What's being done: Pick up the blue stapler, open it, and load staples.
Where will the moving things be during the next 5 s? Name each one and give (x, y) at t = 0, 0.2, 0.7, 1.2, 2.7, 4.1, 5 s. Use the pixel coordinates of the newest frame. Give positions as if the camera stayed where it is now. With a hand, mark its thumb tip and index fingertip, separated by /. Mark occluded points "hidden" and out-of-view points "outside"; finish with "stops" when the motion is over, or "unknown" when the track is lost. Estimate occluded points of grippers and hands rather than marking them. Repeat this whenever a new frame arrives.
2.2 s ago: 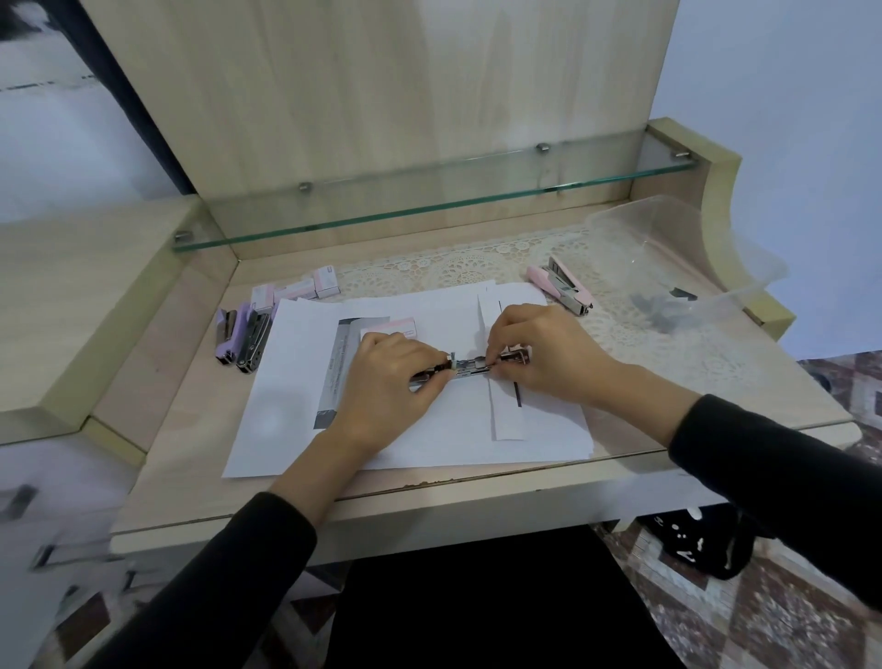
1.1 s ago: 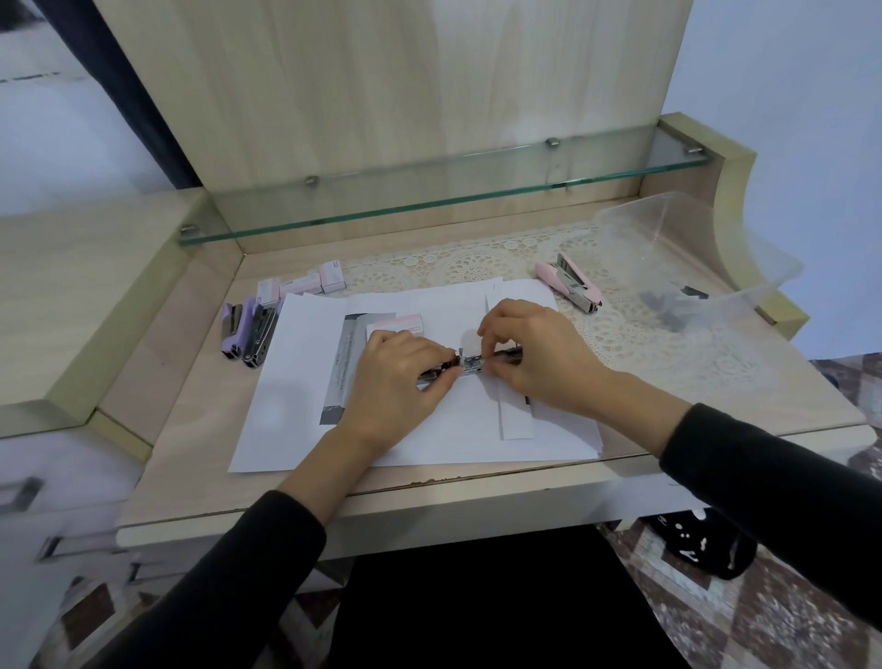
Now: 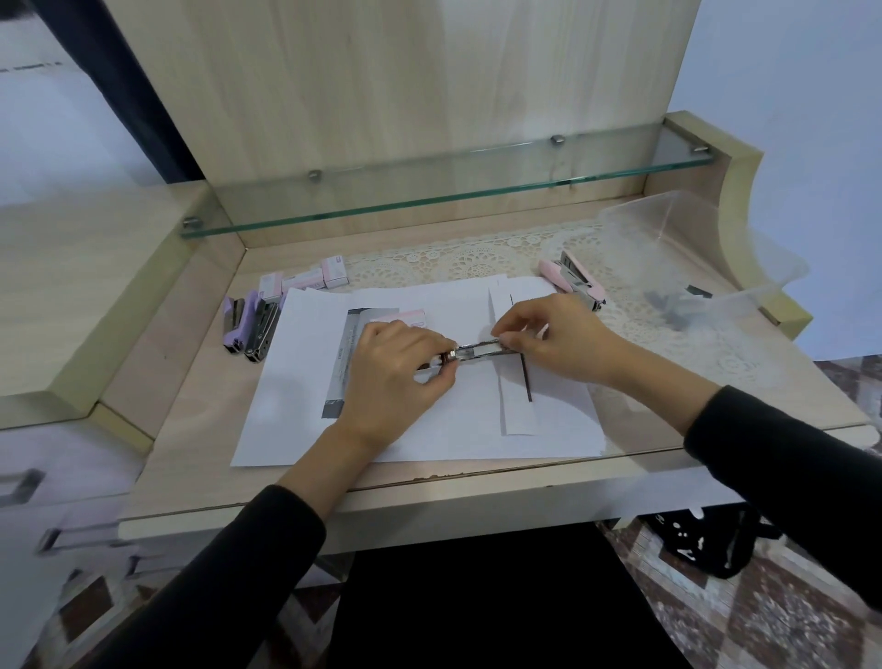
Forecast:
blue stapler: (452, 356) (466, 338) (466, 339) (447, 349) stops
strip of metal staples: hidden hidden (480, 374) (478, 375) (467, 349) (470, 349) hidden
left hand: (450, 349)/(451, 346) (438, 345)/(448, 343) (450, 359)/(450, 359) (443, 345)/(444, 328) (449, 350)/(443, 346) (446, 355)/(439, 349) (450, 346)/(442, 332)
right hand: (501, 335)/(491, 337) (503, 334)/(495, 330) (503, 339)/(497, 333) (471, 370)/(472, 358) (477, 343)/(472, 339) (494, 352)/(480, 350) (504, 347)/(495, 333)

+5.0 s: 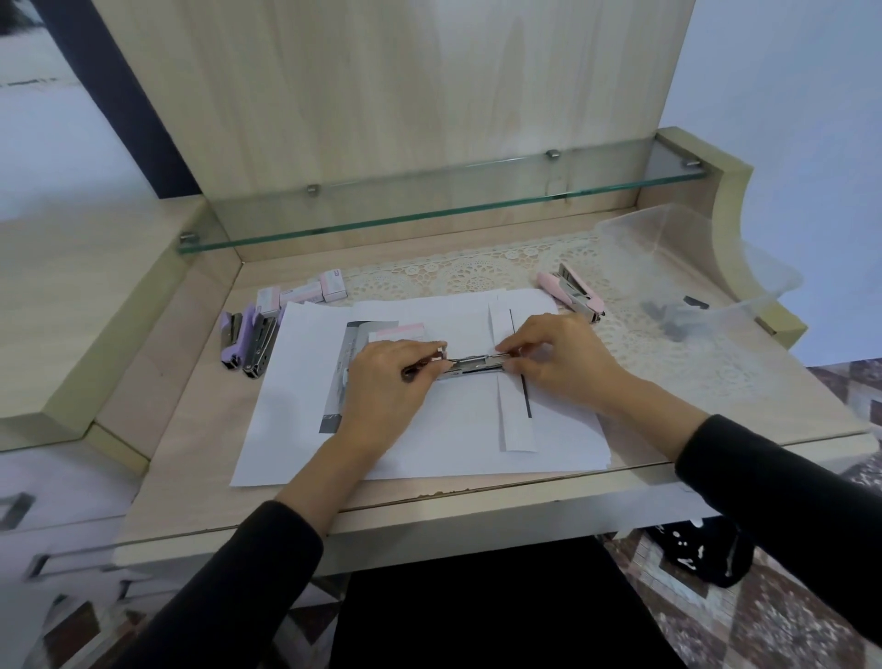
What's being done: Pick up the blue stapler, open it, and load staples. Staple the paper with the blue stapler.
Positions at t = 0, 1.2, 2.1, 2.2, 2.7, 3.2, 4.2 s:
blue stapler: (452, 366) (474, 366) (431, 370) (428, 362) (426, 349) (433, 344) (511, 355)
left hand: (452, 359)/(444, 345) (462, 366)/(471, 357) (376, 380)/(365, 362) (365, 368)/(364, 348) (457, 381)/(415, 301) (444, 360)/(425, 318) (476, 332)/(478, 301)
right hand: (506, 360)/(496, 345) (505, 365)/(496, 354) (499, 370)/(495, 356) (495, 365)/(496, 353) (456, 364)/(449, 352) (468, 358)/(454, 334) (506, 311)/(476, 335)

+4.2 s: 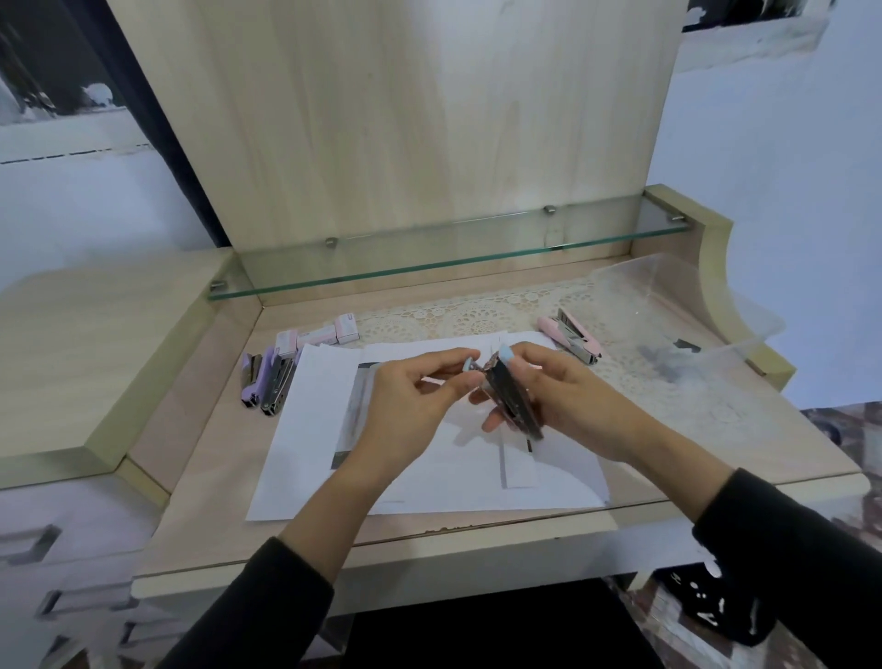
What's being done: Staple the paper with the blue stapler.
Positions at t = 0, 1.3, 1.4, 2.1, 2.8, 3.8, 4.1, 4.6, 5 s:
blue stapler: (510, 395) (575, 373) (576, 373) (538, 335) (548, 344) (543, 354) (536, 353) (514, 355) (511, 355)
white paper with gray picture and folded edge: (444, 436) (444, 436) (442, 427) (436, 420) (433, 425) (429, 437) stops
left hand: (478, 373)/(479, 346) (510, 377)/(507, 322) (509, 369)/(508, 331) (494, 327)/(492, 315) (496, 326)/(499, 315) (496, 348)/(497, 337) (493, 342)/(498, 332) (489, 335)/(494, 325) (488, 337)/(493, 323)
right hand: (504, 355)/(479, 377) (550, 373)/(543, 362) (551, 372)/(543, 362) (521, 329)/(519, 333) (509, 324)/(523, 358) (504, 344)/(521, 372) (497, 345)/(515, 370) (494, 368)/(509, 356) (490, 366)/(507, 357)

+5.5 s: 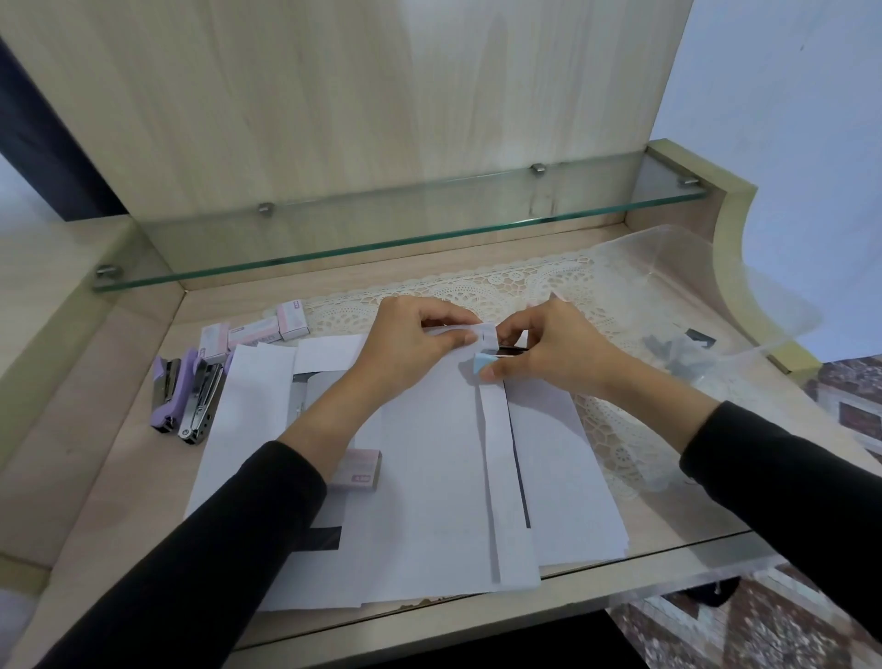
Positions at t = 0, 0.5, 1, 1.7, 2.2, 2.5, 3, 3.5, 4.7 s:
blue stapler: (502, 357) (500, 357) (503, 357) (500, 354) (521, 341) (558, 338) (563, 344) (558, 333) (532, 339)
small pink staple box: (351, 469) (351, 469) (351, 469) (351, 469) (351, 469) (351, 469) (351, 469) (351, 469) (343, 493)
left hand: (471, 334)/(477, 315) (475, 333)/(479, 317) (478, 363)/(474, 337) (478, 355)/(477, 350) (454, 343)/(473, 320) (462, 339)/(471, 327) (474, 358)/(468, 334) (458, 339)/(466, 351) (350, 505)/(357, 443)
right hand: (478, 373)/(496, 359) (476, 369)/(508, 357) (476, 370)/(509, 360) (472, 369)/(519, 362) (500, 323)/(512, 355) (535, 295)/(537, 350) (536, 307)/(540, 354) (546, 320)/(529, 325) (471, 411)/(458, 381)

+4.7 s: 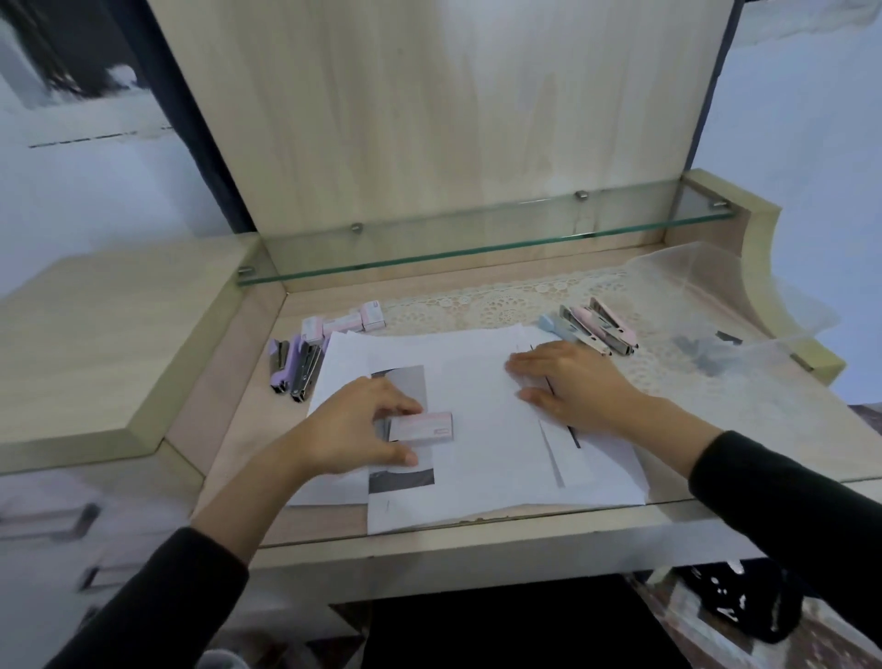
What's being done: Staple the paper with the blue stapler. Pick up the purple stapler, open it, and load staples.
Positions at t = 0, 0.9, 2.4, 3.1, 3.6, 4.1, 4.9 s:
purple and metal stapler: (306, 371) (306, 371) (298, 340) (492, 373) (512, 369) (522, 356) (482, 377)
small pink staple box: (420, 428) (410, 327) stops
left hand: (419, 452)/(424, 407) (394, 330)/(395, 318) (295, 354)/(289, 360) (472, 368)/(503, 386) (511, 335)/(513, 310) (517, 344)/(519, 339) (463, 317)/(480, 327)
right hand: (518, 389)/(507, 365) (527, 377)/(509, 376) (528, 379)/(504, 363) (519, 349)/(510, 350) (519, 368)/(515, 357) (515, 371)/(510, 362) (517, 361)/(516, 357)

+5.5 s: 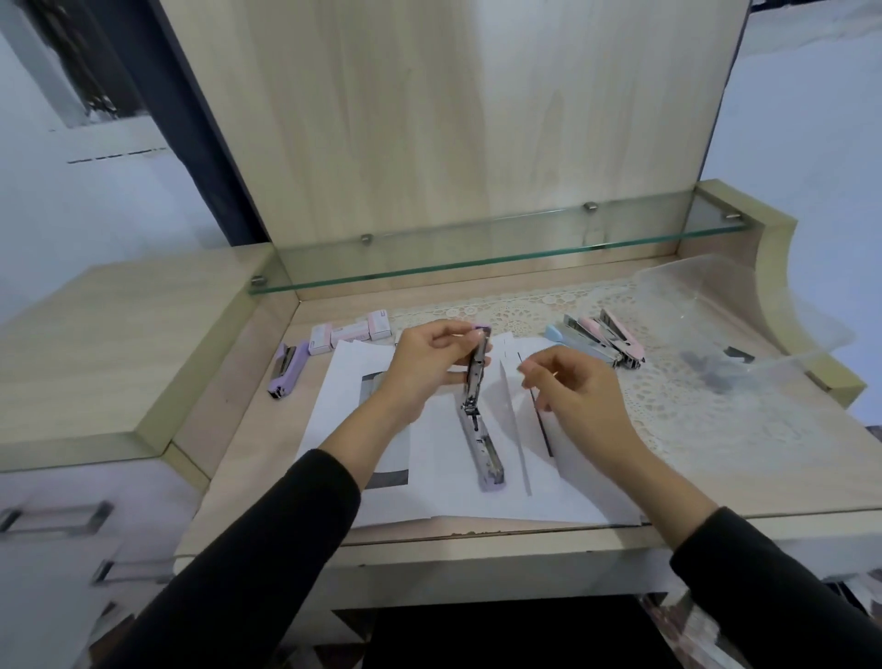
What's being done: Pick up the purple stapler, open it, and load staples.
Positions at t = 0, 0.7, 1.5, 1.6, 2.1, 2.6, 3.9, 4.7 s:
purple and metal stapler: (474, 408) (490, 413) (502, 418) (512, 416) (511, 419) (499, 417) (483, 416) (473, 422)
left hand: (478, 335)/(483, 333) (492, 426)/(467, 402) (512, 415)/(534, 399) (510, 414)/(529, 403) (510, 416)/(524, 405) (507, 423)/(513, 401) (483, 428)/(485, 401) (482, 422)/(474, 413)
right hand: (521, 362)/(520, 376) (552, 353)/(541, 348) (541, 416)/(535, 406) (543, 418)/(535, 404) (539, 416)/(536, 406) (540, 414)/(535, 406) (546, 407)/(538, 395) (557, 416)/(520, 411)

